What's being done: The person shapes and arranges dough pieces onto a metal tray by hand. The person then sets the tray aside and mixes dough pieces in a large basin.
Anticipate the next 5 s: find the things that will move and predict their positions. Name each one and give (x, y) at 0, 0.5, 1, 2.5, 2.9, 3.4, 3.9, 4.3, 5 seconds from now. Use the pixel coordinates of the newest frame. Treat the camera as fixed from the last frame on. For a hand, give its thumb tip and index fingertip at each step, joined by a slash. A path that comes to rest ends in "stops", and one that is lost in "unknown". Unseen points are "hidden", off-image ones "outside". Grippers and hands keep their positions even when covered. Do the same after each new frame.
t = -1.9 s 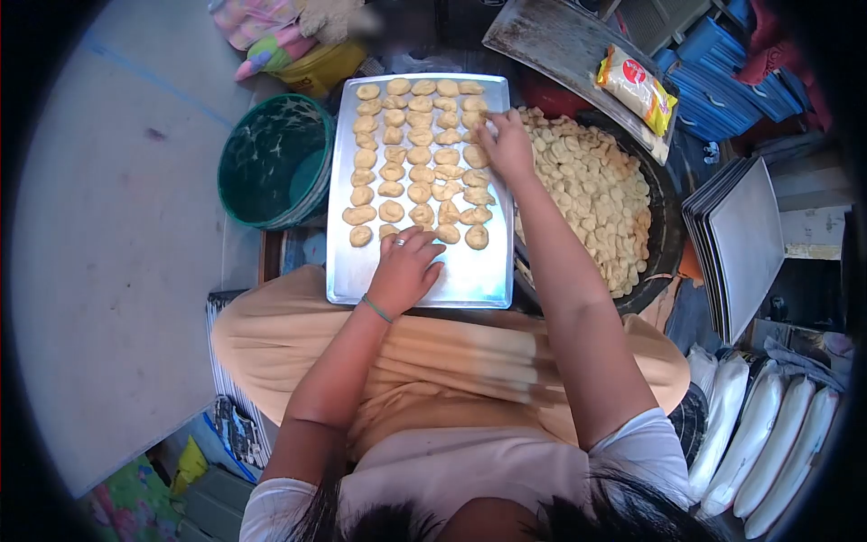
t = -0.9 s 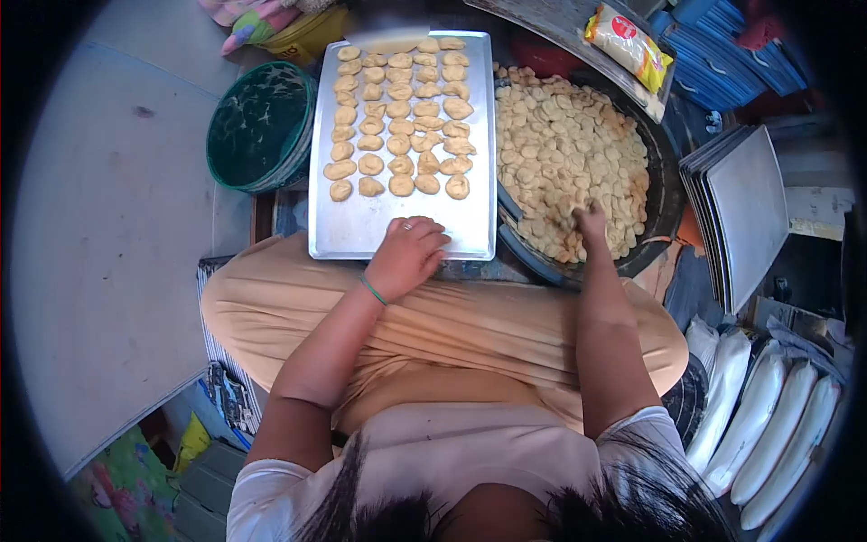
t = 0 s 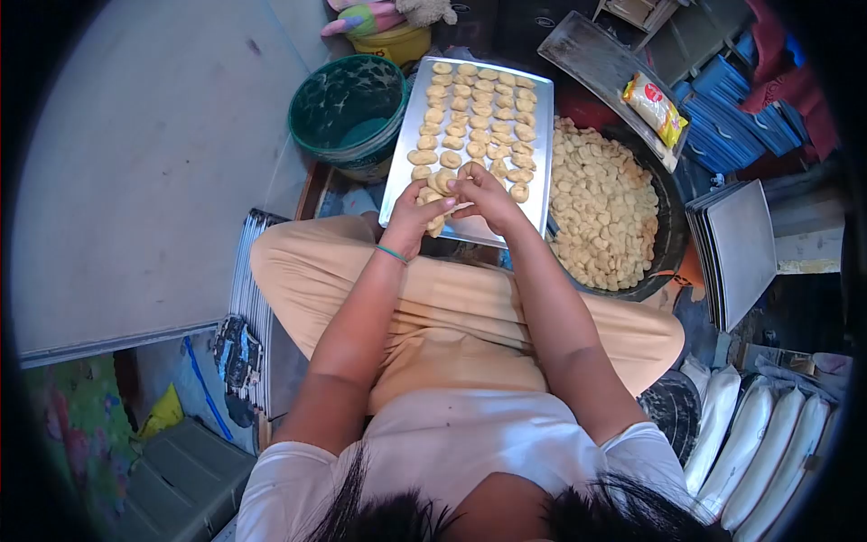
small handful of dough pieces: (438, 201) (399, 202) (404, 205) (438, 210) (462, 223) (420, 194) (429, 206) hidden hidden
round dough piece: hidden hidden hidden hidden (482, 215) (511, 219) hidden hidden (513, 216)
left hand: (451, 196)/(443, 182) (405, 206)/(400, 198) (410, 215)/(407, 204) (435, 192)/(449, 189) (464, 207)/(470, 196) (415, 167)/(425, 174) (436, 212)/(438, 189) (432, 195)/(442, 164) (408, 207)/(424, 171)
right hand: (449, 180)/(457, 184) (442, 203)/(443, 191) (434, 196)/(430, 187) (487, 201)/(490, 187) (476, 223)/(473, 201) (508, 224)/(517, 214) (469, 217)/(472, 193) (463, 197)/(472, 169) (453, 193)/(448, 177)

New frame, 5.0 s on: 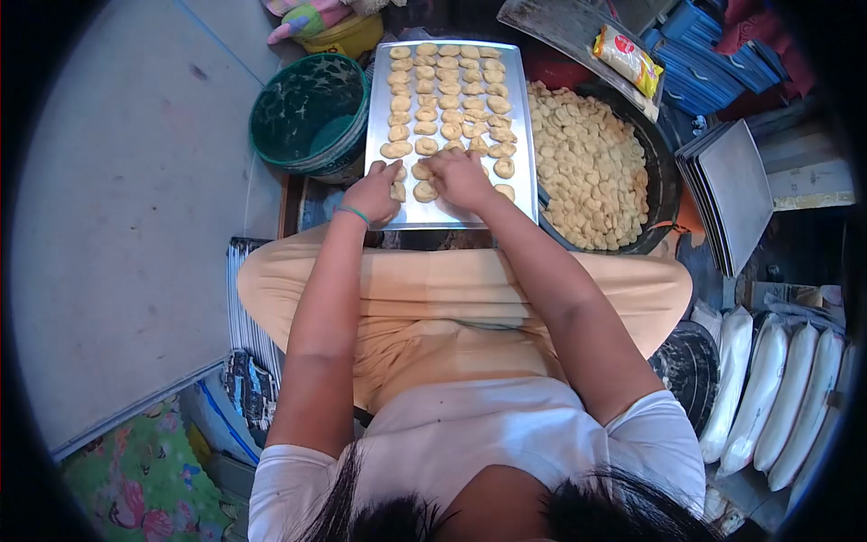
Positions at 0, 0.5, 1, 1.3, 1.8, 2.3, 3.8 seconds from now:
left hand: (390, 205)/(400, 164) (413, 217)/(425, 193) (426, 217)/(438, 187) (409, 188)/(419, 159) (394, 174)/(406, 143) (392, 170)/(403, 138) (374, 172)/(384, 134)
right hand: (435, 181)/(427, 165) (458, 176)/(458, 167) (505, 177)/(505, 160) (508, 171)/(508, 152) (469, 154)/(464, 140) (435, 156)/(428, 143) (507, 139)/(498, 127)

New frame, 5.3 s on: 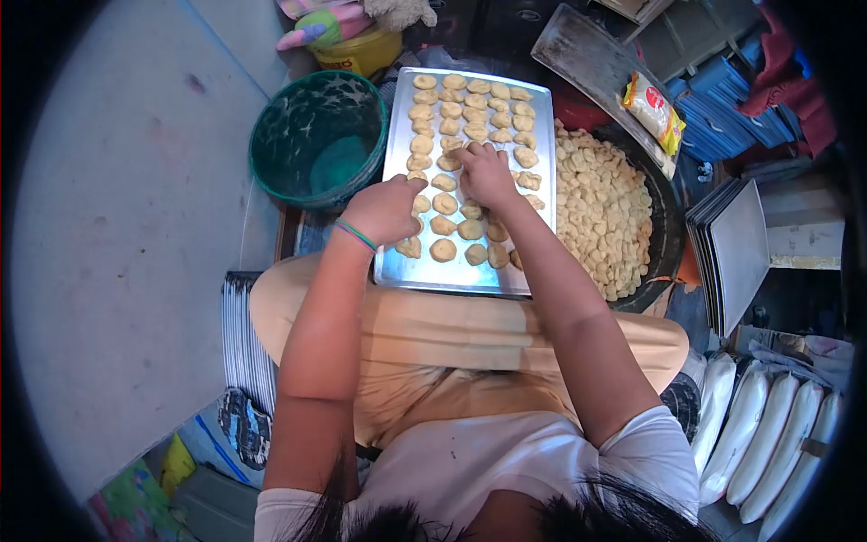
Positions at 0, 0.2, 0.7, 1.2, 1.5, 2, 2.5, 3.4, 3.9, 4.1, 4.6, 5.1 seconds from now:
left hand: (407, 225)/(421, 186) (406, 222)/(418, 184) (403, 220)/(414, 182) (410, 221)/(419, 183) (416, 223)/(425, 184) (411, 220)/(419, 183) (417, 200)/(418, 163) (525, 176)/(517, 139) (554, 184)/(544, 142) (544, 163)/(522, 121) (248, 344)/(226, 329) (282, 348)/(259, 340)
right hand: (465, 172)/(452, 159) (455, 169)/(446, 157) (471, 154)/(470, 140) (520, 156)/(527, 151) (481, 145)/(487, 126) (432, 150)/(446, 120) (423, 152)/(430, 125) (631, 238)/(615, 232) (622, 216)/(613, 208) (576, 204)/(590, 187) (465, 133)/(491, 105) (346, 176)/(353, 126)

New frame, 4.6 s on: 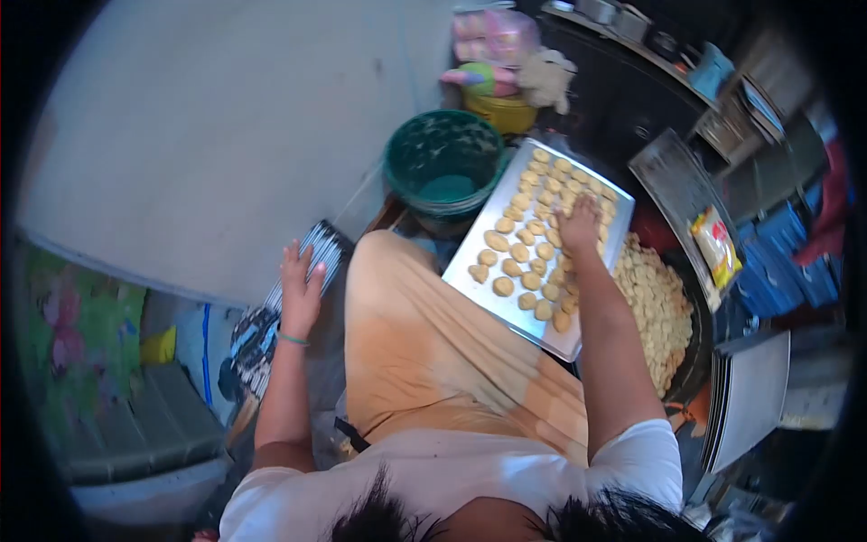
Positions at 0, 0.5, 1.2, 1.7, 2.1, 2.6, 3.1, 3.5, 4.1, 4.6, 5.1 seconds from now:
metal baking tray: (322, 305) (322, 305) (315, 327) (314, 325) (312, 322) (309, 329) (426, 275) (438, 282) (515, 236) (548, 246) (554, 246)
left hand: (321, 267)/(308, 248) (333, 298)/(319, 281) (347, 298)/(332, 284) (343, 298)/(335, 287) (339, 298)/(334, 289) (326, 311)/(315, 315) (402, 211)/(381, 203) (516, 302)/(505, 281) (400, 201)/(395, 210) (470, 244)/(468, 227) (465, 251)/(461, 225)
right hand: (556, 208)/(583, 195) (461, 191)/(480, 160) (338, 313)/(331, 284) (334, 310)/(330, 286) (333, 308)/(328, 286) (339, 310)/(333, 282) (326, 425)/(349, 302) (393, 386)/(386, 351) (580, 259)/(574, 250) (585, 276)/(609, 261) (613, 257)/(642, 243)

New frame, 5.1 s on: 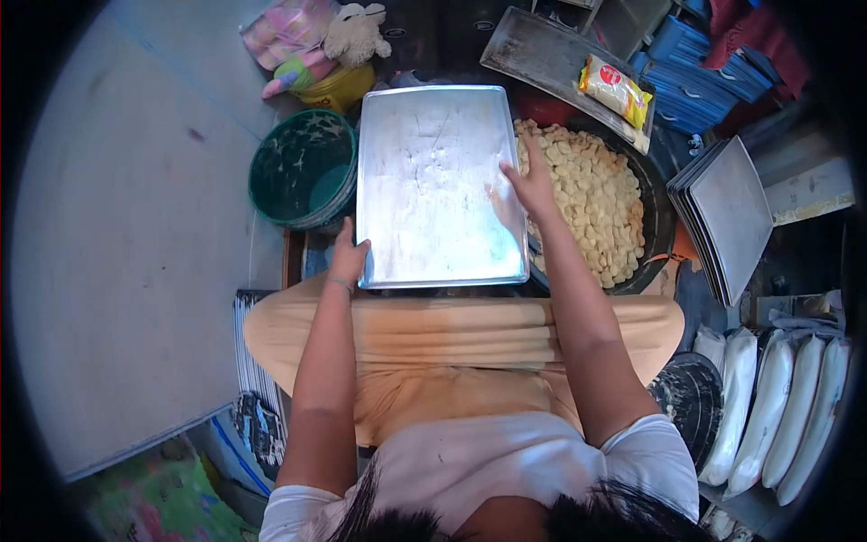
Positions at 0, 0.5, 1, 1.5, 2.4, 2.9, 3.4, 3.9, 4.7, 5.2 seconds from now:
large handful of dough pieces: hidden hidden hidden hidden (565, 243) (565, 250) (582, 223) (482, 165) (451, 201) (451, 201)
left hand: (363, 239)/(347, 217) (422, 176)/(396, 150) (575, 177)/(568, 159) (598, 246)/(586, 239) (576, 203)/(557, 183) (567, 273)/(573, 229) (579, 225)/(585, 204) (483, 177)/(481, 140) (389, 123)/(391, 122) (385, 127)/(384, 108)
right hand: (501, 161)/(525, 130) (436, 166)/(450, 136) (575, 204)/(599, 199) (584, 213)/(600, 204) (580, 219)/(598, 212) (571, 275)/(584, 237) (583, 232)/(592, 208) (495, 180)/(493, 133) (425, 167)/(417, 159) (425, 116)/(429, 91)

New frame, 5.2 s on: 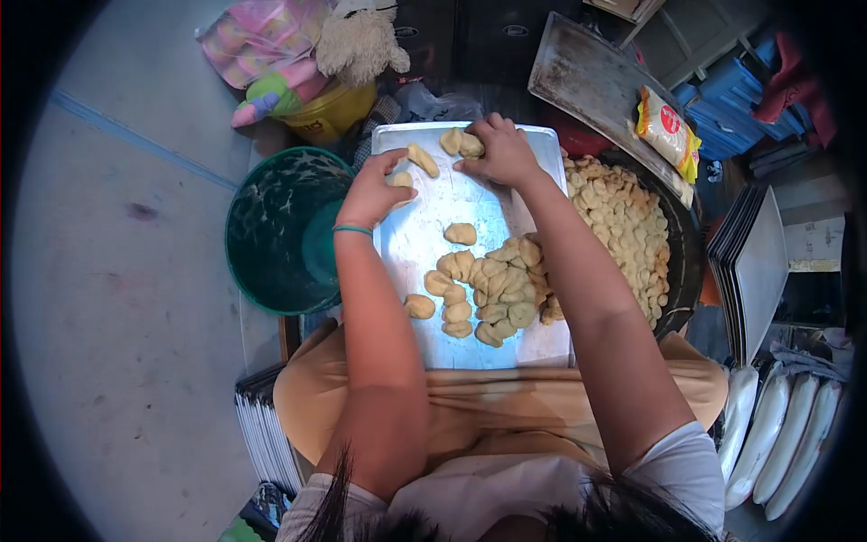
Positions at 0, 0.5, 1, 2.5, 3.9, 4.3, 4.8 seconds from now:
left hand: (411, 185)/(407, 155) (403, 158)/(405, 133) (430, 149)/(444, 139) (486, 143)/(504, 137) (468, 170)/(486, 156) (442, 146)/(453, 129) (401, 145)/(411, 129)
right hand: (463, 168)/(467, 130) (456, 160)/(456, 126) (490, 152)/(507, 134) (535, 144)/(536, 134) (507, 158)/(501, 132) (499, 194)/(498, 173) (421, 179)/(422, 156)

